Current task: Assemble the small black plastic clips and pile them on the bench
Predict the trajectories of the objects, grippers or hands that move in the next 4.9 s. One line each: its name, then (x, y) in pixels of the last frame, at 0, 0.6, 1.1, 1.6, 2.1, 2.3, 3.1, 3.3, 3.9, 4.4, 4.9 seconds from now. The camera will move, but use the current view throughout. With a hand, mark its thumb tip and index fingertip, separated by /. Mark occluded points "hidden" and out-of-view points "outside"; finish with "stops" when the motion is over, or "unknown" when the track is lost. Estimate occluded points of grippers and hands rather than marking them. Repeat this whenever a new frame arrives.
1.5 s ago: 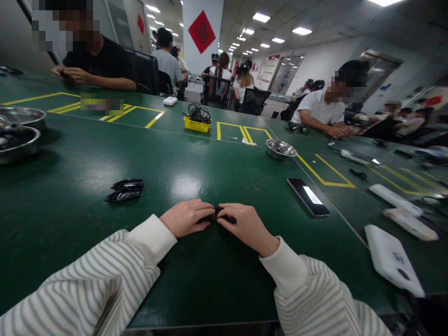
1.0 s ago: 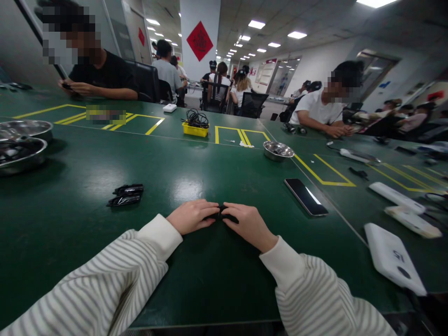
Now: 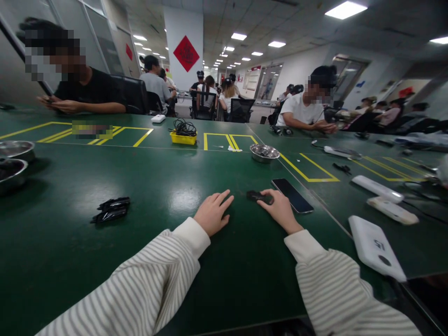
small black plastic clip: (259, 197) (264, 189) stops
small black plastic clip: (115, 203) (131, 202) (201, 211) (200, 209) (199, 208) (193, 213) (200, 232) stops
left hand: (226, 214)/(233, 198) (136, 211)/(133, 203) (193, 222)/(200, 213) (192, 208)/(193, 196) (195, 209)/(195, 199) (189, 218)/(188, 209) (197, 238)/(204, 225) (197, 238)/(205, 223) (199, 239)/(205, 225) (200, 238)/(205, 224) (199, 237)/(208, 224)
right hand: (260, 202)/(261, 196) (259, 192)/(263, 185) (205, 218)/(206, 203) (202, 223)/(201, 205) (203, 221)/(204, 204) (213, 216)/(212, 209) (233, 224)/(232, 228) (234, 230)/(234, 233) (205, 229)/(203, 230) (204, 232)/(203, 234) (204, 233)/(203, 234)

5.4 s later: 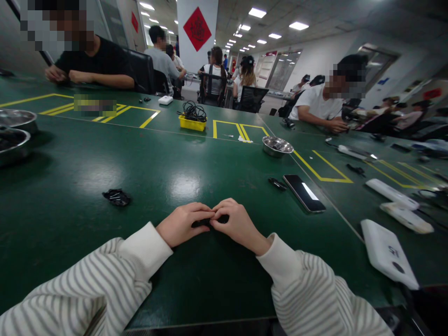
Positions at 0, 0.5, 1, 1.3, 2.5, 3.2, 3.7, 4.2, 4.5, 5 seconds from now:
small black plastic clip: (209, 221) (216, 221) (215, 222) (216, 221) (212, 217) (212, 218) (218, 230) (213, 217) stops
right hand: (213, 222)/(212, 223) (223, 205)/(221, 205) (236, 212)/(235, 214) (237, 217)/(237, 218) (215, 218)/(213, 219) (214, 219)/(213, 220) (221, 210)/(220, 210) (226, 205)/(224, 207) (216, 214)/(216, 218) (216, 216)/(214, 217)

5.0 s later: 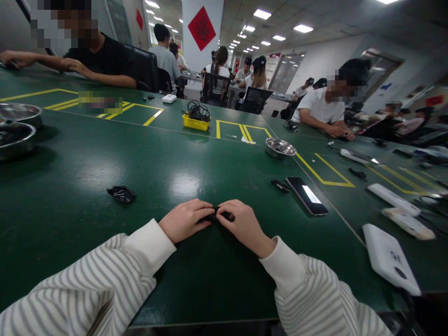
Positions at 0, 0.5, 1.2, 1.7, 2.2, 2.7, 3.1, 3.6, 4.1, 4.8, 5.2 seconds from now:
small black plastic clip: (216, 215) (217, 213) (265, 209) (280, 199) (286, 193) stops
small black plastic clip: (121, 194) (121, 194) (121, 194) (121, 194) (166, 201) (204, 206) (213, 208) (218, 202) (210, 195) (214, 224) (211, 221)
left hand: (209, 222)/(215, 213) (210, 219)/(216, 211) (257, 213)/(264, 207) (234, 213)/(241, 196) (130, 194)/(139, 180) (212, 211)/(207, 189) (206, 214)/(214, 191) (213, 202)/(216, 189) (209, 199)/(209, 187) (208, 230)/(218, 217) (211, 228)/(217, 216)
right hand: (219, 216)/(217, 217) (221, 220)/(218, 216) (266, 215)/(263, 207) (278, 204)/(281, 197) (282, 197)/(286, 192) (220, 201)/(220, 196) (220, 215)/(219, 205) (217, 213)/(216, 200) (223, 214)/(221, 206) (236, 221)/(234, 222) (217, 220)/(214, 221)

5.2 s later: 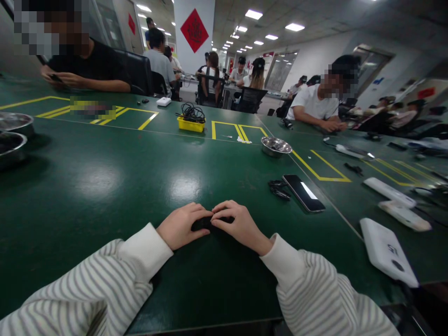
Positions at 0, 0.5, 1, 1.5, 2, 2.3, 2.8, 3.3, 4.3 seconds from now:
small black plastic clip: (208, 223) (207, 224) (210, 224) (219, 230) (218, 230) (216, 229) (215, 223) (212, 220) (215, 227)
left hand: (208, 230)/(215, 217) (208, 229)/(218, 216) (208, 230)/(217, 221) (211, 239)/(219, 231) (211, 237)/(218, 228) (210, 234)/(217, 225) (208, 231)/(215, 221) (208, 228)/(216, 219) (209, 232)/(215, 222)
right hand: (214, 222)/(211, 223) (214, 224)/(211, 224) (213, 225)/(211, 225) (218, 211)/(218, 208) (229, 214)/(228, 216) (229, 212)/(229, 213) (226, 214)/(225, 216) (216, 222)/(215, 224) (221, 208)/(220, 206)

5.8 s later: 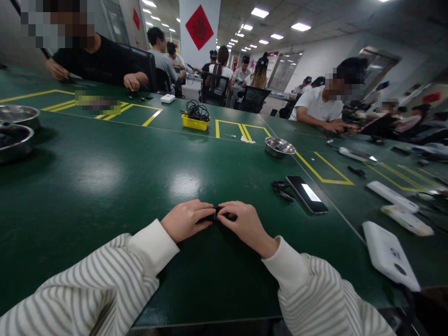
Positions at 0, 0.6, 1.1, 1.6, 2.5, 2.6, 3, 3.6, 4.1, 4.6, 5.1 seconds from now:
small black plastic clip: (284, 193) (284, 193) (284, 193) (284, 193) (212, 196) (206, 202) (211, 204) (206, 196) (213, 222) stops
small black plastic clip: (217, 215) (227, 211) (280, 207) (297, 205) (289, 203) stops
left hand: (210, 222)/(216, 213) (220, 216)/(225, 208) (274, 213)/(277, 209) (263, 220)/(273, 208) (205, 210)/(210, 195) (203, 208)/(209, 197) (205, 209)/(209, 196) (207, 201)/(207, 190) (207, 228)/(210, 219) (207, 229)/(215, 217) (208, 230)/(216, 217)
right hand: (220, 217)/(217, 217) (232, 217)/(226, 212) (281, 215)/(280, 212) (293, 210)/(296, 212) (216, 215)/(211, 201) (211, 218)/(203, 206) (216, 213)/(215, 198) (221, 206)/(218, 199) (238, 214)/(239, 218) (218, 220)/(216, 221) (215, 224)/(214, 225)

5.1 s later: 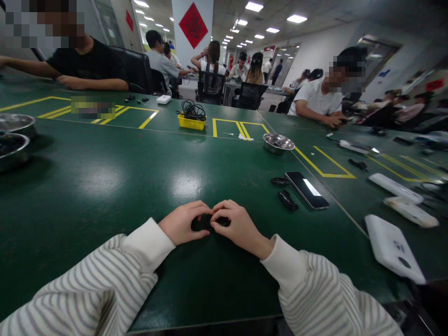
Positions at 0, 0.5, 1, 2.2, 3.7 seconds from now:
right hand: (214, 224)/(213, 225) (215, 223)/(213, 224) (220, 213)/(219, 216) (222, 216)/(219, 217) (216, 219)/(215, 220)

